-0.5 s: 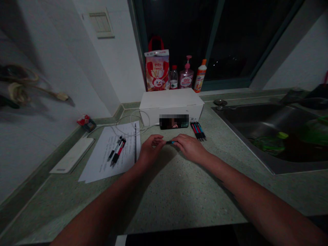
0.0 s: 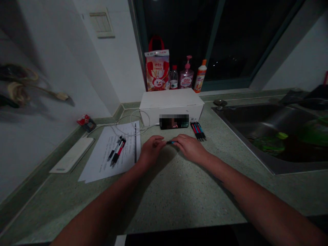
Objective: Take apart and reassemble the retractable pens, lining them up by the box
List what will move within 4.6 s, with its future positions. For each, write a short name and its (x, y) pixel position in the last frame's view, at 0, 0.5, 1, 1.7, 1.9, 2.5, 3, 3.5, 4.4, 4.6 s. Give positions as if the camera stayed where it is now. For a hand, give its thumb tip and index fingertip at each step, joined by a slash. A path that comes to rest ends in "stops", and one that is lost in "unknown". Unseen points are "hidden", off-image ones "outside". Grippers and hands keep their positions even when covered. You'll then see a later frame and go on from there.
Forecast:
light blue retractable pen: (173, 143) (173, 142) (172, 144) (173, 138) (175, 139) (175, 142) (174, 138) (206, 125) (204, 129) (204, 130)
left hand: (164, 142)/(164, 142) (164, 142)/(164, 142) (162, 143)/(164, 142) (160, 141)/(161, 140) (168, 150)/(167, 149) (174, 159)/(174, 159) (174, 157)/(174, 156) (172, 154)/(173, 148) (119, 141)/(120, 141) (120, 142)/(121, 143)
right hand: (173, 144)/(171, 144) (174, 144)/(171, 144) (174, 144)/(170, 144) (176, 137)/(176, 134) (179, 133)/(181, 127) (176, 136)/(179, 130) (173, 141)/(170, 134) (209, 127)/(207, 123) (194, 130)/(192, 128) (189, 133)/(187, 131)

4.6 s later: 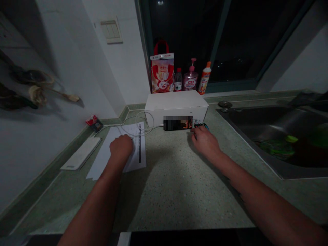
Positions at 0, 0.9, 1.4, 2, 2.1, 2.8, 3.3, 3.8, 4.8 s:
white retractable pen (barrel): hidden (177, 143) (175, 144) (176, 144) (176, 143) (175, 144) (179, 144) (190, 131) (177, 138)
black pen grip section: hidden (166, 145) (166, 145) (166, 144) (167, 144) (167, 145) (167, 146) (161, 141) (175, 167)
thin pen ink refill: hidden hidden hidden hidden hidden hidden hidden (173, 137) (188, 166)
left hand: (125, 142)/(126, 143) (168, 146)/(171, 145) (168, 146)/(171, 144) (168, 146)/(171, 145) (169, 146)/(171, 144) (169, 146)/(171, 145) (169, 146)/(171, 145) (164, 140)/(165, 141) (169, 144)/(171, 143)
right hand: (193, 134)/(191, 132) (179, 139)/(182, 142) (178, 142)/(178, 144) (178, 145)/(177, 145) (177, 144)/(177, 145) (178, 145)/(175, 145) (177, 145)/(176, 145) (188, 132)/(185, 131) (178, 141)/(175, 139)

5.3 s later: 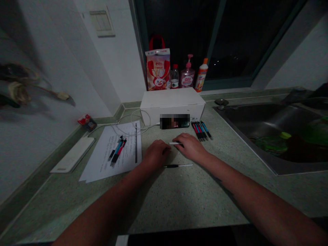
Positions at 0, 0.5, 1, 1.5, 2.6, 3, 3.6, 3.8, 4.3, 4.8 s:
black pen grip section: (173, 166) (173, 166) (169, 158) (160, 144) (162, 147) (160, 146) (160, 143) (162, 144) (166, 144) (171, 143)
thin pen ink refill: (186, 165) (186, 165) (179, 156) (173, 141) (174, 155) (175, 157) (172, 155) stops
left hand: (168, 151)/(171, 150) (168, 150)/(169, 148) (171, 158)/(171, 158) (161, 146)/(163, 145) (160, 149)/(165, 149) (158, 147)/(162, 147) (158, 144)/(162, 144) (160, 146)/(164, 145) (164, 147)/(167, 143) (166, 145)/(168, 145)
right hand: (176, 145)/(173, 142) (176, 146)/(173, 144) (174, 143)/(174, 144) (180, 141)/(179, 141) (180, 151)/(177, 153) (179, 153)/(177, 154) (179, 152)/(178, 154) (178, 152)/(177, 153) (174, 151)/(172, 146) (174, 143)/(175, 147)

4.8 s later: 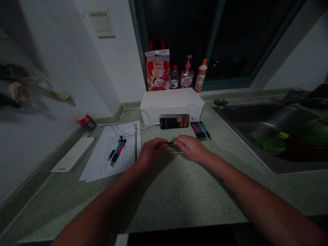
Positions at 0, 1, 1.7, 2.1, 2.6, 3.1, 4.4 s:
black pen grip section: (170, 143) (172, 144) (176, 142) (174, 158) (175, 160) (174, 146) (173, 142)
left hand: (165, 145)/(167, 145) (167, 145)/(167, 145) (166, 144)/(167, 145) (159, 148)/(163, 149) (160, 149)/(163, 149) (167, 146)/(168, 146) (166, 144)/(167, 143)
right hand: (174, 143)/(175, 147) (172, 145)/(170, 144) (174, 144)/(172, 143) (172, 162)/(169, 159) (173, 165)/(173, 160) (172, 149)/(173, 146) (172, 145)/(173, 144)

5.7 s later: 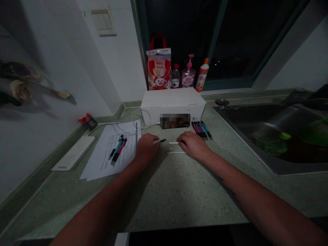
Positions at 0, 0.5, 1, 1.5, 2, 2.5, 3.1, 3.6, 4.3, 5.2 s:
thin pen ink refill: (175, 152) (175, 152) (175, 152) (175, 152) (175, 152) (175, 152) (173, 153) (173, 152) (172, 153) (169, 144)
left hand: (159, 142)/(159, 140) (168, 149)/(170, 150) (164, 145)/(166, 146) (164, 146)/(166, 148) (166, 143)/(166, 141) (166, 153)/(167, 153) (163, 152)/(166, 154) (162, 152)/(165, 154) (168, 153)/(171, 154) (159, 144)/(163, 145)
right hand: (179, 143)/(178, 143) (180, 144)/(179, 144) (180, 144)/(178, 145) (179, 145)/(177, 146) (178, 143)/(176, 141) (182, 142)/(179, 141) (178, 151)/(178, 152) (178, 151)/(178, 153) (176, 153)/(176, 153) (183, 143)/(182, 143)

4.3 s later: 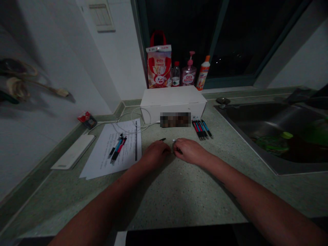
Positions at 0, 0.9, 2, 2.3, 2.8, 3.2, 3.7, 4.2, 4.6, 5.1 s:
thin pen ink refill: (172, 152) (169, 143) (168, 143) (173, 132) (171, 137) (171, 136) (172, 140) hidden hidden hidden
left hand: (167, 152)/(170, 153) (158, 142)/(162, 144) (161, 143)/(164, 144) (160, 142)/(160, 136) (159, 138)/(162, 137) (158, 138)/(162, 137) (162, 141)/(165, 141) (163, 142)/(167, 143) (162, 140)/(163, 141) (163, 140)/(163, 142)
right hand: (176, 152)/(175, 152) (183, 141)/(182, 142) (180, 143)/(178, 143) (181, 139)/(178, 137) (183, 138)/(181, 137) (184, 137)/(181, 137) (180, 140)/(177, 139) (176, 143)/(171, 142) stops

